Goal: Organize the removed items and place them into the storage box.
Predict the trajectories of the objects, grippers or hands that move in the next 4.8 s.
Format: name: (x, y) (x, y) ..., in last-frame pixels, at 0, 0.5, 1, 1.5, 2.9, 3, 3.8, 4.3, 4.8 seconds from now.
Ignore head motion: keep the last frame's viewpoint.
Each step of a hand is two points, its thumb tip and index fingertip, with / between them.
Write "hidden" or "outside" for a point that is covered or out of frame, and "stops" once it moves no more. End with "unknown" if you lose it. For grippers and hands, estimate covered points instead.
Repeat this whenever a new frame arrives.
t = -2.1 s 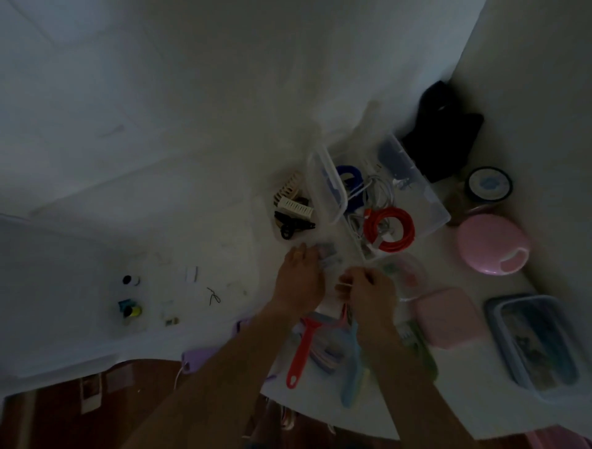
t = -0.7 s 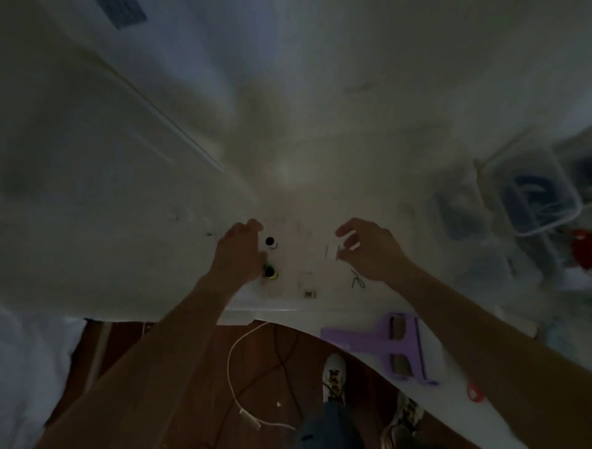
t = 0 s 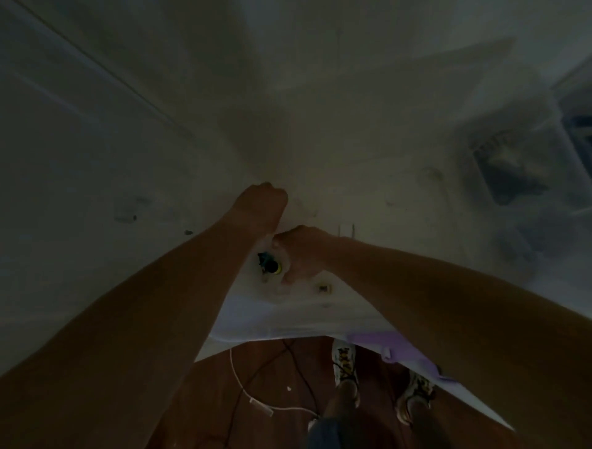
small white bottle with black cap: (279, 212) (286, 194) outside outside outside outside outside hidden hidden
small yellow bottle with black cap: (273, 267) (317, 219) outside outside outside outside outside stops
left hand: (267, 214)/(273, 208) (292, 200)/(296, 189) outside outside outside outside outside outside outside
right hand: (279, 284)/(274, 241) (314, 231)/(308, 218) unknown

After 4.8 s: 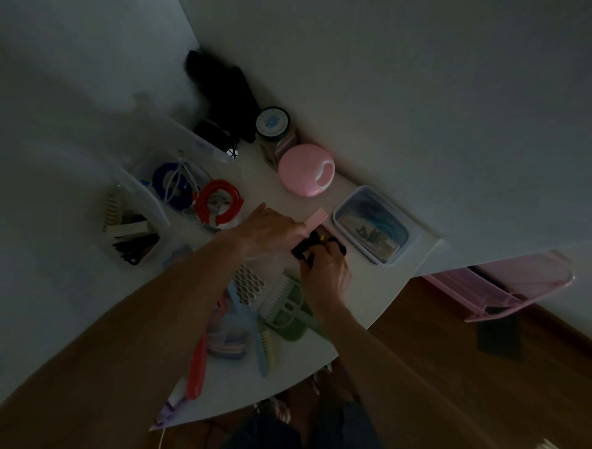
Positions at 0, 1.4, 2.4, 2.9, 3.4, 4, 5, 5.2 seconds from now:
pink square zip case: (314, 239) (288, 236) (88, 274) (68, 299) (68, 240) (104, 178) (104, 134) (112, 121)
left hand: (299, 240)/(302, 238) (274, 221)/(267, 201) unknown
right hand: (306, 260)/(309, 254) (313, 243)/(317, 244) outside unknown

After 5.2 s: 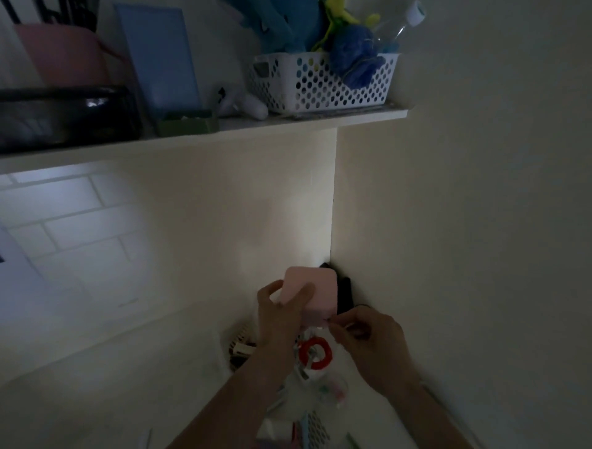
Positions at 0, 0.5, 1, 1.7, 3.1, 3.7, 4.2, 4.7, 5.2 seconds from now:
pink square zip case: (310, 293) (359, 394) (373, 409) stops
bunch of blue binder clips: hidden outside outside hidden hidden (98, 435) (149, 403) (163, 394) (193, 399)
left hand: (318, 284)/(290, 279) (367, 386)/(358, 376) (346, 414)/(335, 413) outside outside (92, 417)/(103, 420) (109, 370)/(140, 372) (123, 367)/(143, 359) (154, 392)/(158, 383)
right hand: (332, 325)/(334, 326) (382, 396)/(381, 405) (383, 413)/(383, 409) (142, 434)/(143, 442) (143, 440)/outside (141, 409)/(134, 422) (136, 378)/(128, 379) (152, 372)/(148, 370) (182, 374)/(171, 374)

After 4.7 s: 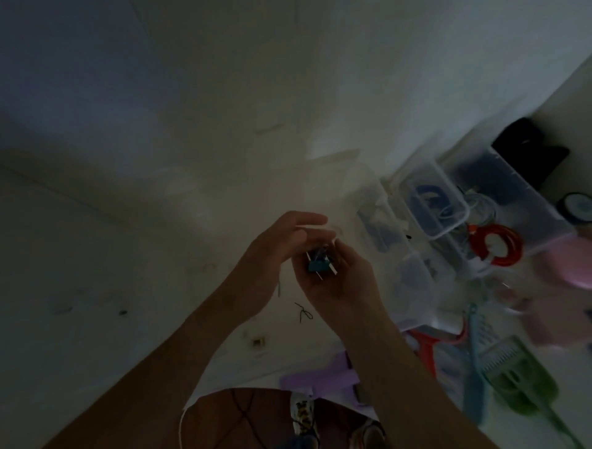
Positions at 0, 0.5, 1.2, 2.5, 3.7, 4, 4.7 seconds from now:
bunch of blue binder clips: (319, 262) (362, 275) (397, 285) outside (466, 265) hidden hidden
black twist tie: (303, 312) (303, 312) (385, 304) hidden hidden hidden hidden
left hand: (303, 232)/(330, 225) (313, 260)/(317, 249) (305, 268)/(299, 268) (519, 339)/(517, 333) (429, 265)/(426, 258) (468, 272)/(465, 245) (282, 342)/(258, 341)
right hand: (324, 240)/(316, 236) (357, 248)/(348, 247) (390, 255)/(378, 252) (591, 385)/outside (479, 252)/(444, 256) (490, 263)/(493, 262) (317, 290)/(314, 280)

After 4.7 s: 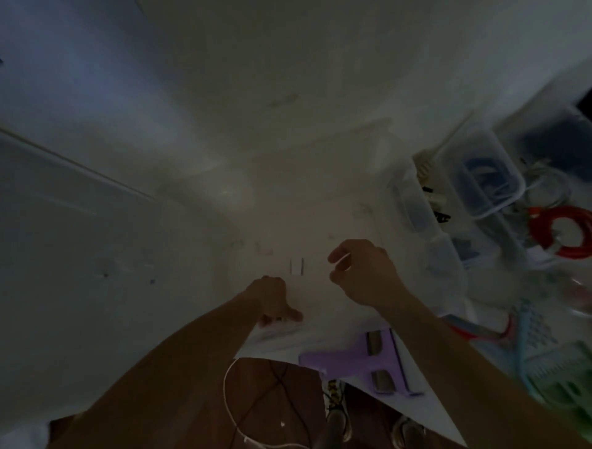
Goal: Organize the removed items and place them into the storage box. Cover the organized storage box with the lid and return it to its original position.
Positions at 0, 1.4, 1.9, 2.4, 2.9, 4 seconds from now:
left hand: (301, 321)/(278, 317) outside outside outside outside outside
right hand: (333, 273)/(331, 262) outside outside outside outside outside

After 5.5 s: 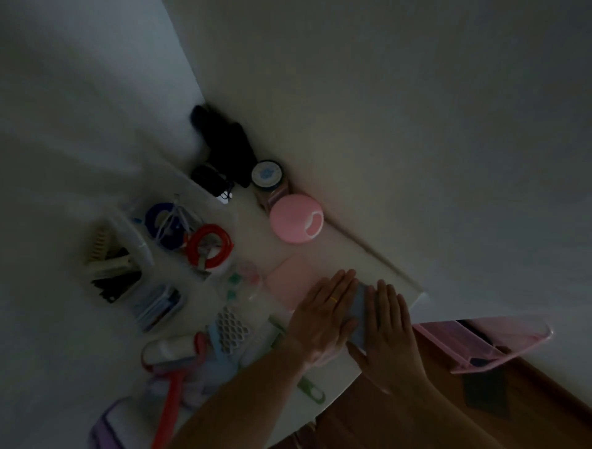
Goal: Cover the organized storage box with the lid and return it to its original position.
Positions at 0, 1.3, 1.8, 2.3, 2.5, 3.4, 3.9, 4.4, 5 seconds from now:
blue-grey rectangular lid: (358, 313) (309, 289) (309, 289) hidden hidden hidden hidden hidden hidden
clear box of cables: (185, 222) (193, 190) (134, 178) outside outside outside stops
coiled red cable: (208, 246) (196, 234) (182, 186) outside outside outside outside outside outside
coiled white cable: (181, 221) (181, 221) (144, 133) outside outside outside outside outside outside
left hand: (355, 315)/(350, 281) (164, 268)/(145, 258) outside unknown
right hand: (345, 339)/(372, 294) (198, 255)/(210, 244) (214, 184)/(206, 193) outside outside outside outside outside (18, 399)/(20, 383)

